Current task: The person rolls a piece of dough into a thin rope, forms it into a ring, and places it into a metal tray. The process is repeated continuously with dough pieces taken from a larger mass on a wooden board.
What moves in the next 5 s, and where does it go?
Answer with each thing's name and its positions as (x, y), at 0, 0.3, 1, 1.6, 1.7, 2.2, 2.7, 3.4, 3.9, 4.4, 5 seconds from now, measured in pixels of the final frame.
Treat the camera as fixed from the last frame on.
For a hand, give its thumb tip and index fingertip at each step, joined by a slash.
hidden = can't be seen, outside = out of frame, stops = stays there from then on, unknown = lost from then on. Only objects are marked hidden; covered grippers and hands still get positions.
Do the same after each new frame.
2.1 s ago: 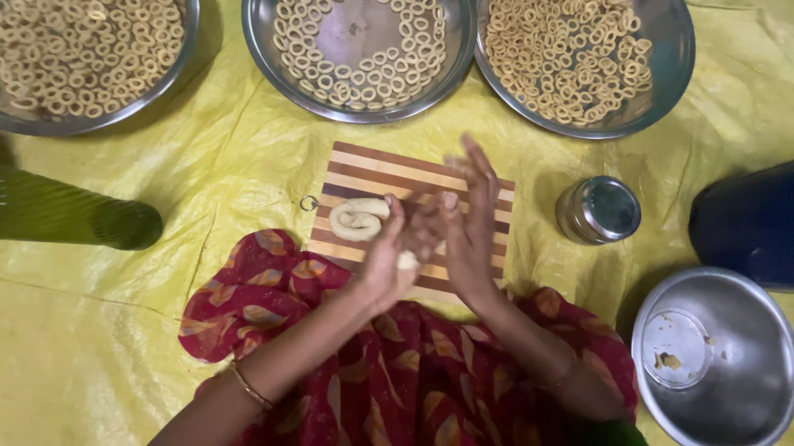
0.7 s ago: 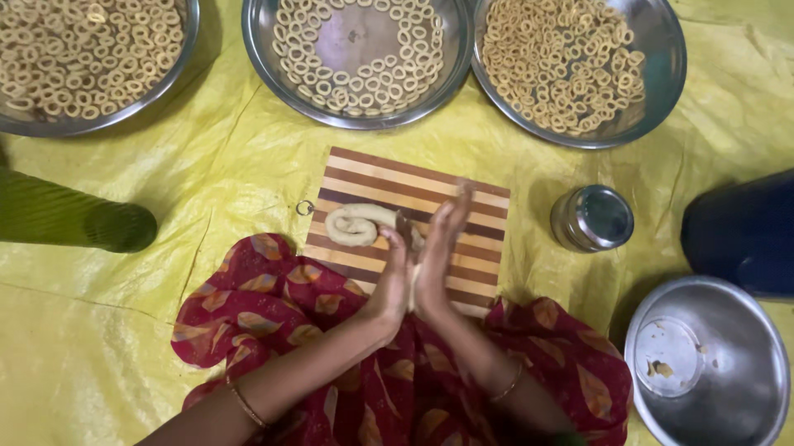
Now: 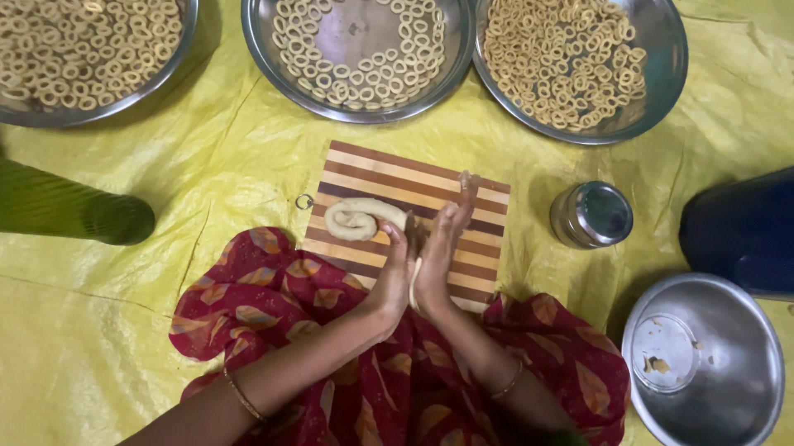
small dough piece (first ring): (414, 280) (403, 267) (404, 273) (408, 277) (409, 278) (409, 276) (409, 274) (412, 277) hidden hidden (403, 233)
left hand: (391, 226)/(463, 220) (391, 225)/(458, 223) (386, 220)/(413, 212) (386, 227)/(416, 220) (385, 228)/(415, 221) (390, 224)/(420, 215) (385, 223)/(414, 220) (388, 225)/(418, 220) (381, 221)/(417, 217) (399, 215)/(466, 217) (344, 197)/(418, 188)
right hand: (439, 231)/(459, 190) (434, 239)/(448, 185) (434, 228)/(448, 182) (417, 256)/(423, 197) (422, 225)/(446, 177) (416, 254)/(428, 193) (424, 229)/(440, 184) (427, 226)/(445, 175) (411, 250)/(419, 189) (406, 238)/(422, 185) (436, 185)/(448, 163)

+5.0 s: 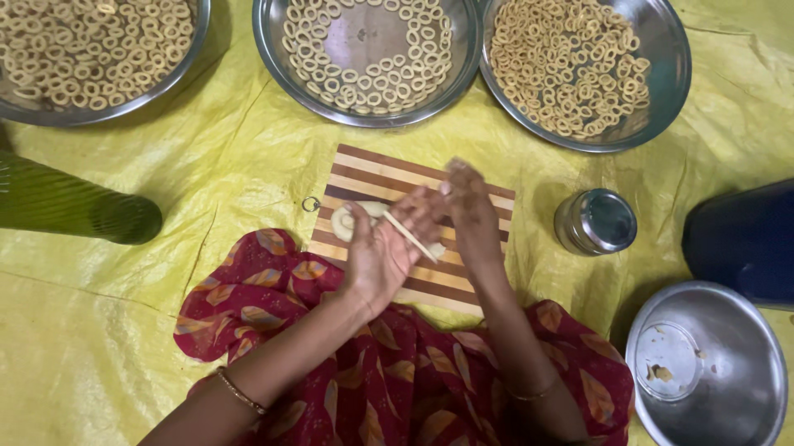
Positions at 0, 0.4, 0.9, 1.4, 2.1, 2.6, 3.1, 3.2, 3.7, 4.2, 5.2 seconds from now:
small dough piece (first ring): (409, 237) (374, 212) (427, 221) (417, 209) (418, 222) (418, 222) (413, 224) (408, 220) (412, 216) (407, 217) (339, 63)
left hand: (351, 200)/(425, 192) (317, 186)/(381, 162) (409, 225)/(420, 237) (400, 227)/(406, 225) (401, 232)/(410, 218) (402, 230)/(408, 216) (397, 232)/(401, 228) (396, 223)/(401, 223) (400, 223)/(400, 219) (395, 223)/(399, 221) (315, 94)/(312, 82)
right hand: (442, 189)/(454, 169) (401, 229)/(395, 206) (444, 201)/(441, 190) (438, 215)/(434, 203) (422, 227)/(425, 210) (426, 224)/(428, 209) (433, 219)/(430, 210) (434, 214)/(428, 206) (409, 230)/(413, 224) (405, 240)/(406, 233) (420, 227)/(405, 216)

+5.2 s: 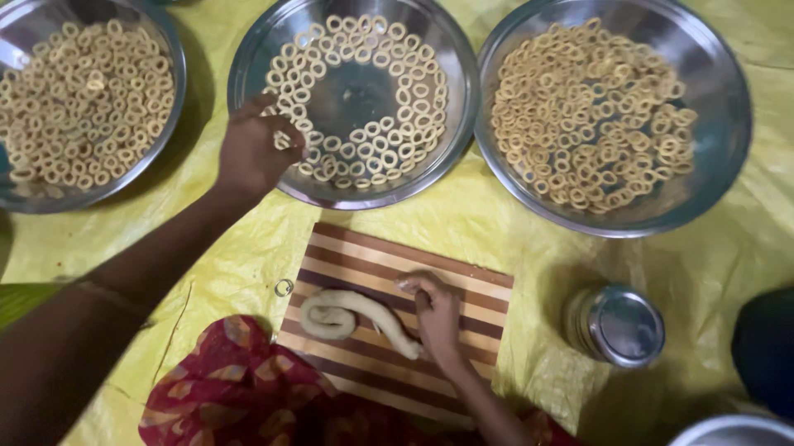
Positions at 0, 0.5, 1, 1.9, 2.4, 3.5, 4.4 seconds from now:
small dough piece (first ring): (301, 151) (325, 131) (346, 123) (346, 132) stops
left hand: (303, 155)/(299, 144) (313, 141)/(311, 133) (328, 138)/(328, 131) (312, 135)/(325, 129) (340, 161)/(354, 147) (305, 274)/(311, 264) (378, 269)/(396, 256)
right hand: (418, 290)/(401, 280) (410, 305)/(399, 294) (416, 319)/(403, 304) (417, 315)/(404, 306) (420, 285)/(408, 278) (407, 306)/(391, 297) (418, 284)/(416, 275)

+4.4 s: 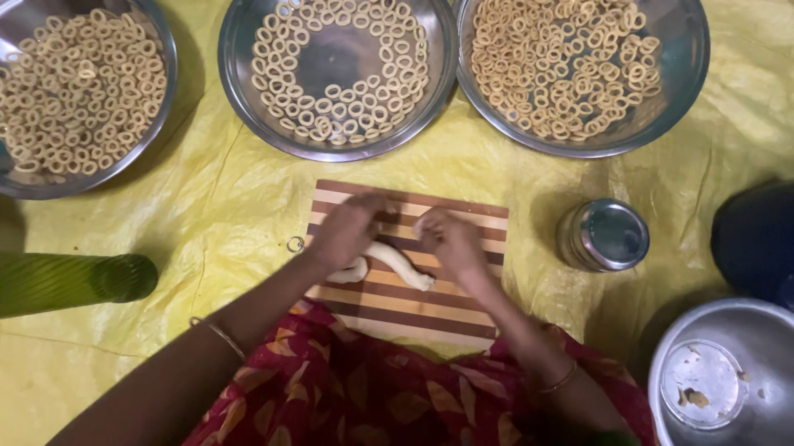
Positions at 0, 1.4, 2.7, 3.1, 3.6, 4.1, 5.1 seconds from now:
thick coiled dough log: (373, 253) (385, 237) (388, 235) (386, 238) (393, 235) (393, 244) (393, 244)
small dough piece (second ring): hidden hidden hidden hidden (427, 223) (425, 202) (453, 228)
left hand: (379, 224)/(395, 209) (404, 228)/(411, 222) (407, 229)/(410, 223) (409, 240)/(412, 242) (420, 223)/(420, 225) (424, 159)/(448, 176) (497, 177)/(494, 158)
right hand: (418, 235)/(415, 227) (420, 232)/(415, 221) (422, 237)/(412, 209) (422, 231)/(416, 224) (437, 221)/(428, 217) (434, 217)/(434, 197) (533, 183)/(558, 156)

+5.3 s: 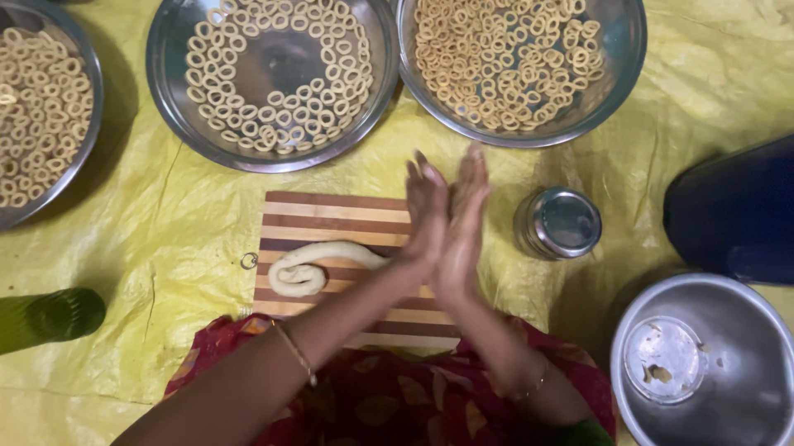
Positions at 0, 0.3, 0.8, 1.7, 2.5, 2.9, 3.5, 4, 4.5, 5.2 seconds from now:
small dough piece (second ring): (415, 233) (425, 242) (437, 232) (457, 218) (467, 226) (474, 228) (439, 239) (460, 234) (442, 239) (443, 236)
left hand: (441, 166)/(418, 155) (411, 146)/(382, 144) (460, 166)/(422, 147) (432, 156)/(403, 157) (433, 173)/(488, 181) (444, 184)/(463, 187) (445, 181)/(474, 146) (444, 179)/(461, 168) (436, 170)/(457, 153) (430, 172)/(453, 162)
right hand: (391, 206)/(430, 156) (479, 201)/(456, 160) (470, 189)/(477, 162) (508, 178)/(482, 144) (520, 156)/(518, 124) (520, 154)/(545, 126) (483, 191)/(478, 139) (492, 187)/(515, 139) (485, 206)/(498, 145) (477, 203)/(489, 141)

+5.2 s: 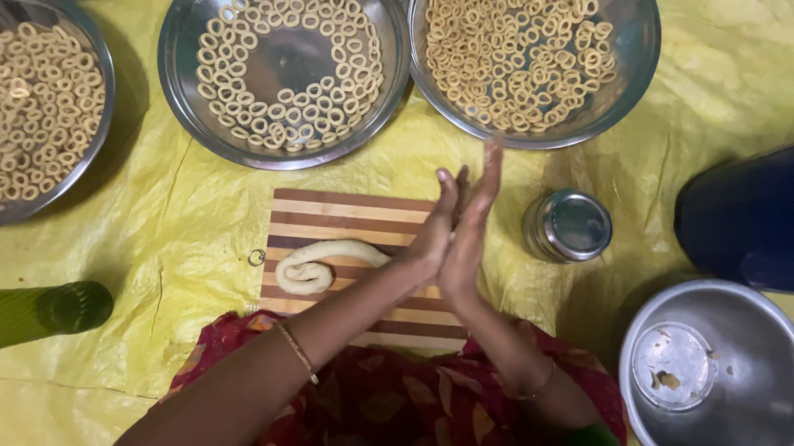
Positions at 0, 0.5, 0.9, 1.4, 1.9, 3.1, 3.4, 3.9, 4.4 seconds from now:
small dough piece (second ring): (452, 237) (443, 238) (430, 204) (421, 172) (428, 181) (424, 189) (422, 189) (420, 195) (416, 197)
left hand: (441, 172)/(462, 163) (436, 175)/(473, 173) (374, 151)/(457, 161) (402, 147)/(417, 159) (413, 203)/(417, 201) (417, 194)/(416, 183) (410, 181)/(418, 191) (410, 187)/(415, 197) (413, 193)/(415, 202)
right hand: (488, 204)/(501, 142) (473, 208)/(480, 144) (473, 160)/(491, 134) (447, 174)/(444, 161) (453, 173)/(449, 159) (439, 189)/(439, 166) (435, 181)/(428, 171) (428, 187)/(423, 179) (426, 192)/(423, 180)

